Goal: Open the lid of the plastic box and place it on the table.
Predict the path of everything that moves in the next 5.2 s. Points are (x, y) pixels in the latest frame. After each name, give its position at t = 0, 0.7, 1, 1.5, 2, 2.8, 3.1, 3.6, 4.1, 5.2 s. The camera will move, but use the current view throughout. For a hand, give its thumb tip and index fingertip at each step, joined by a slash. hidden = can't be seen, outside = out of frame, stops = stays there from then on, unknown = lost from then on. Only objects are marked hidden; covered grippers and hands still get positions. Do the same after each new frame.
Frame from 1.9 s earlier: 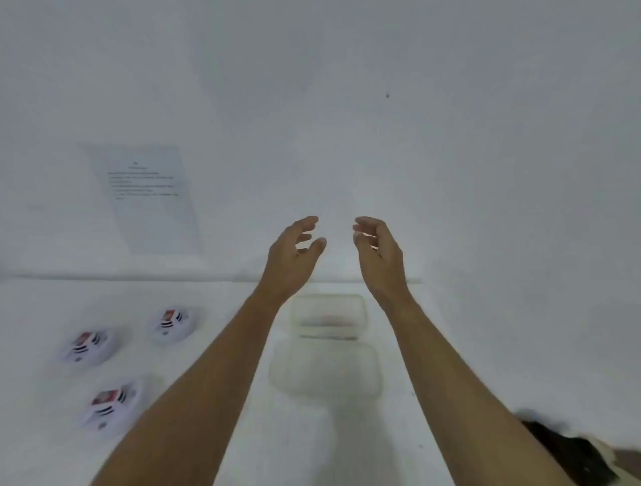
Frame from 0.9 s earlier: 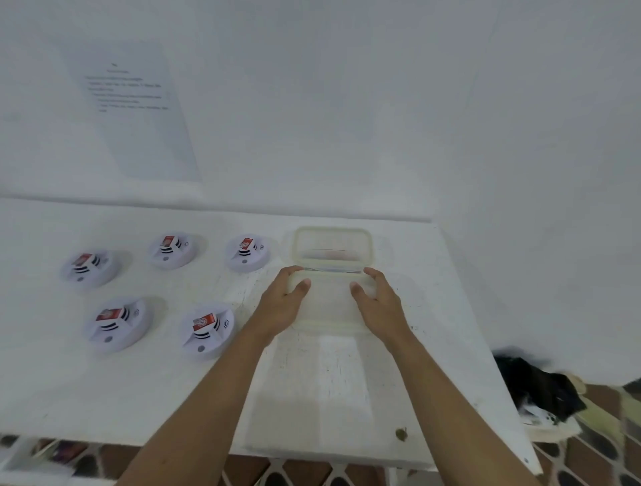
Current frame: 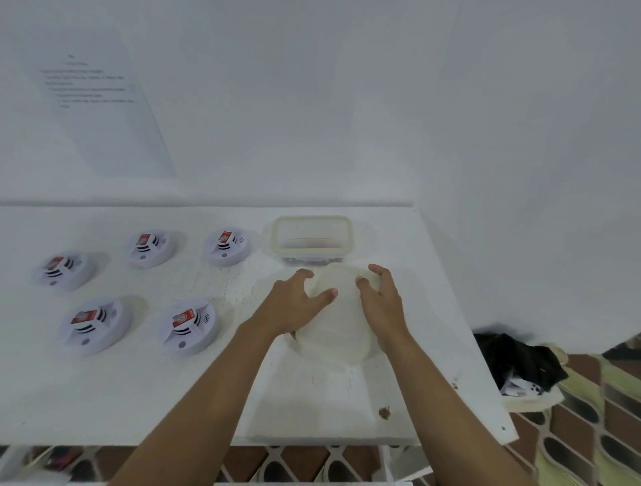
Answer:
large green-rimmed plastic lid: (337, 312) (338, 308) (343, 317) (338, 291) (331, 289) (364, 303) (363, 303) (361, 303) (350, 304) (318, 280)
large clear plastic box: (337, 319) (337, 315) (342, 325) (337, 300) (330, 297) (362, 311) (361, 311) (359, 311) (347, 312) (315, 294)
left hand: (335, 287)/(315, 271) (343, 278)/(331, 262) (340, 279)/(333, 262) (315, 271)/(301, 268) (303, 264)/(297, 266) (359, 278)/(345, 266) (355, 270)/(347, 274) (353, 272)/(342, 254) (326, 271)/(307, 271) (256, 270)/(258, 264)
right hand: (363, 277)/(368, 263) (370, 270)/(361, 261) (358, 269)/(346, 263) (372, 274)/(374, 264) (359, 267)/(358, 261) (391, 270)/(388, 263) (390, 270)/(386, 262) (384, 269)/(381, 260) (387, 276)/(381, 271) (387, 265)/(377, 265)

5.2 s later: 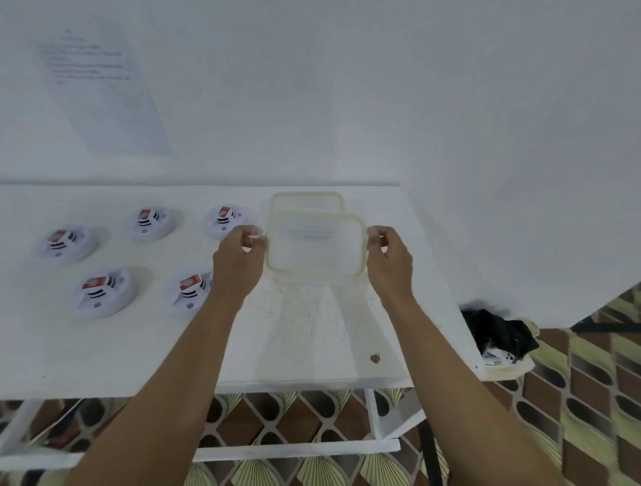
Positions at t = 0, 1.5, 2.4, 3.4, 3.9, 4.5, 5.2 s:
large green-rimmed plastic lid: (316, 245) (302, 321) stops
small green-rimmed plastic lid: (307, 204) (307, 204) (308, 206) (322, 205) stops
small clear box of batteries: (307, 224) (307, 224) (307, 220) (322, 217) stops
left hand: (258, 235)/(260, 231) (272, 256)/(267, 249) (291, 188)/(282, 192) (323, 182)/(304, 168) (324, 180)/(311, 173) (321, 183)/(314, 172) (320, 181)/(311, 176)
right hand: (377, 230)/(368, 231) (357, 269)/(356, 264) (333, 191)/(337, 189) (338, 183)/(338, 184) (339, 183)/(337, 182) (339, 184)/(335, 183) (328, 181)/(332, 181)

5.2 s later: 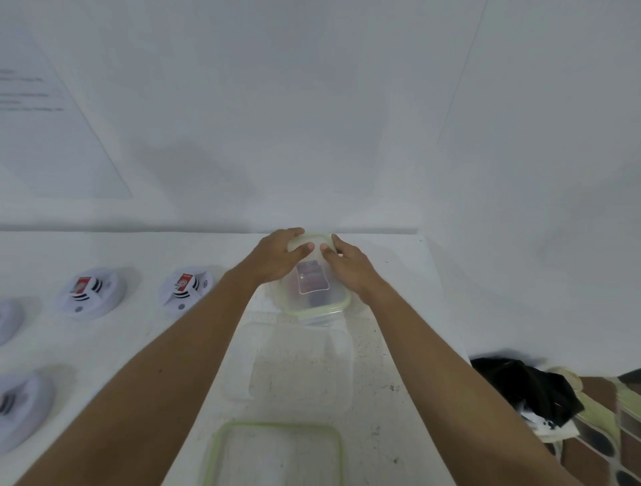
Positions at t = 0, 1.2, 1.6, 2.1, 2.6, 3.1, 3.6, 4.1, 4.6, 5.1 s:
small green-rimmed plastic lid: (314, 274) (309, 266) (305, 265) (302, 263) (302, 263) (304, 266) (304, 256) (306, 253) (290, 269) (254, 413)
small clear box of batteries: (314, 287) (309, 280) (305, 278) (303, 277) (302, 276) (304, 277) (305, 270) stops
left hand: (311, 241)/(302, 229) (288, 245)/(282, 234) (297, 253)/(268, 253) (296, 236)/(277, 221) (296, 238)/(282, 223) (296, 236)/(269, 244) (283, 241)/(259, 265) (250, 242)/(252, 241) (225, 246)/(220, 248) (194, 367)/(183, 354)
right hand: (322, 242)/(329, 235) (335, 244)/(344, 233) (346, 242)/(355, 237) (323, 244)/(344, 230) (323, 244)/(342, 227) (330, 240)/(344, 227) (339, 246)/(354, 255) (349, 244)/(365, 232) (364, 260)/(369, 254) (342, 383)/(342, 350)

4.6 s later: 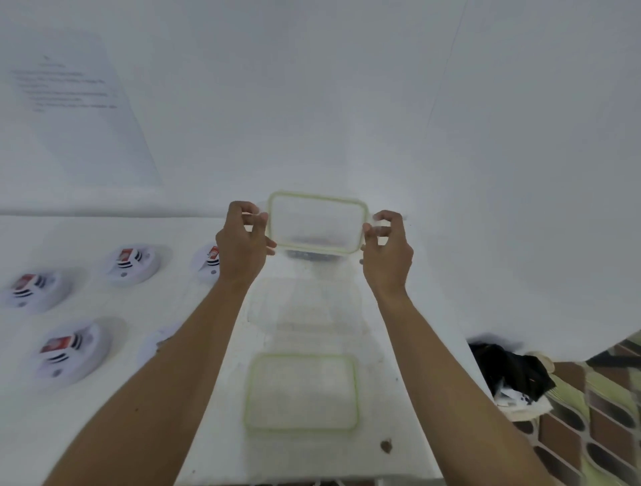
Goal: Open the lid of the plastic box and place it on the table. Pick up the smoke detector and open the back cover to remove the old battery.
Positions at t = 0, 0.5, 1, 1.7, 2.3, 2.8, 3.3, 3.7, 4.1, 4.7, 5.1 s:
large clear plastic box: (306, 305) (306, 305) (306, 305) (306, 305) (309, 313) (306, 291) stops
small green-rimmed plastic lid: (317, 223) (299, 314) (297, 390) (303, 399) stops
white round smoke detector: (160, 344) (160, 344) (160, 344) (160, 344) (160, 344) (160, 344) (160, 344) (170, 351) (198, 329) (200, 340) (208, 334)
left hand: (261, 212)/(256, 214) (246, 295)/(238, 285) (256, 359)/(249, 340) (262, 375)/(256, 352) (263, 315)/(262, 297) (266, 298)/(264, 285) (164, 342)/(175, 331) (123, 388)/(136, 352) (133, 388)/(145, 354) (172, 332)/(177, 337) (178, 322)/(189, 324)
right hand: (370, 223)/(374, 218) (359, 304)/(358, 282) (351, 379)/(359, 340) (347, 394)/(356, 359) (353, 333)/(360, 307) (343, 316)/(371, 286) (223, 345)/(215, 321) (166, 388)/(179, 313) (175, 360)/(213, 303) (179, 376)/(210, 309) (195, 378)/(209, 306)

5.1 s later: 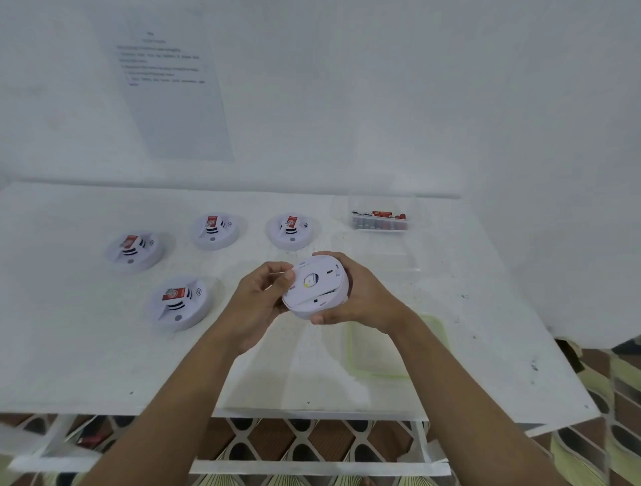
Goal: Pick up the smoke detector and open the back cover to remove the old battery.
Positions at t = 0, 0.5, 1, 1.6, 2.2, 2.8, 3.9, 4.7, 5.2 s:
white round smoke detector: (317, 286) (328, 281) (330, 281) (324, 284) (325, 288) (322, 283) (320, 288) (320, 285) (333, 277)
white detector back cover plate: (314, 282) (323, 278) (324, 279) (319, 281) (318, 286) (317, 280) (311, 284) (300, 284) (263, 309)
left hand: (293, 273)/(299, 276) (320, 299)/(312, 261) (319, 300)/(315, 270) (326, 292)/(315, 267) (318, 307)/(317, 268) (330, 291)/(320, 257) (318, 307)/(311, 266) (303, 305)/(302, 263) (267, 324)/(253, 301)
right hand: (314, 320)/(314, 261) (326, 306)/(322, 251) (330, 308)/(323, 254) (325, 318)/(315, 256) (324, 320)/(316, 262) (323, 323)/(315, 257) (318, 322)/(310, 263) (315, 316)/(309, 259) (327, 303)/(337, 255)

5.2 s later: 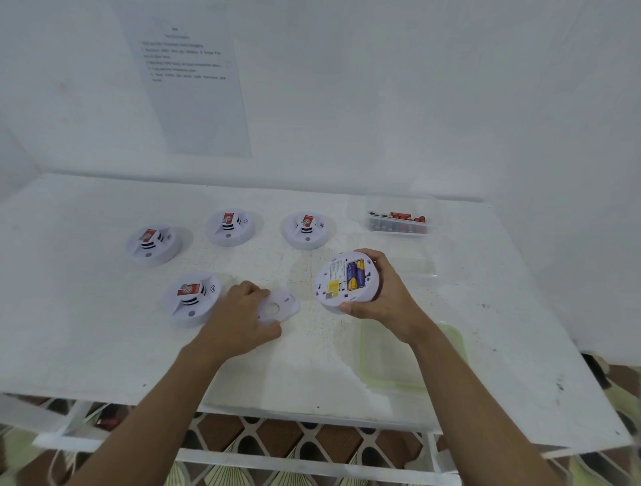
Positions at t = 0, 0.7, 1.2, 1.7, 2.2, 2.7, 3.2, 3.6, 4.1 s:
white round smoke detector: (348, 281) (342, 266) (363, 273) (381, 271) (398, 274) (411, 265) (432, 258) (444, 248) (461, 238)
white detector back cover plate: (275, 308) (255, 312) stops
blue and yellow battery: (362, 273) (349, 247) (348, 258) (358, 267) (375, 276) (388, 267) (412, 259) (417, 230) (391, 257)
blue and yellow battery: (354, 275) (345, 254) (355, 264) (365, 267) (382, 275) (395, 265) (417, 259) (427, 248) (445, 237)
left hand: (278, 324)/(266, 300) (319, 268)/(329, 271) (337, 263)/(330, 258) (352, 261)/(362, 242) (369, 265)/(381, 259) (382, 245)/(397, 251) (414, 234)/(412, 246) (423, 233)/(415, 227) (394, 260)/(388, 254)
right hand: (341, 307)/(352, 258) (359, 262)/(359, 245) (388, 255)/(374, 248) (376, 293)/(379, 236) (393, 297)/(394, 241) (407, 292)/(408, 233) (429, 281)/(428, 228) (437, 273)/(442, 220) (456, 255)/(463, 215)

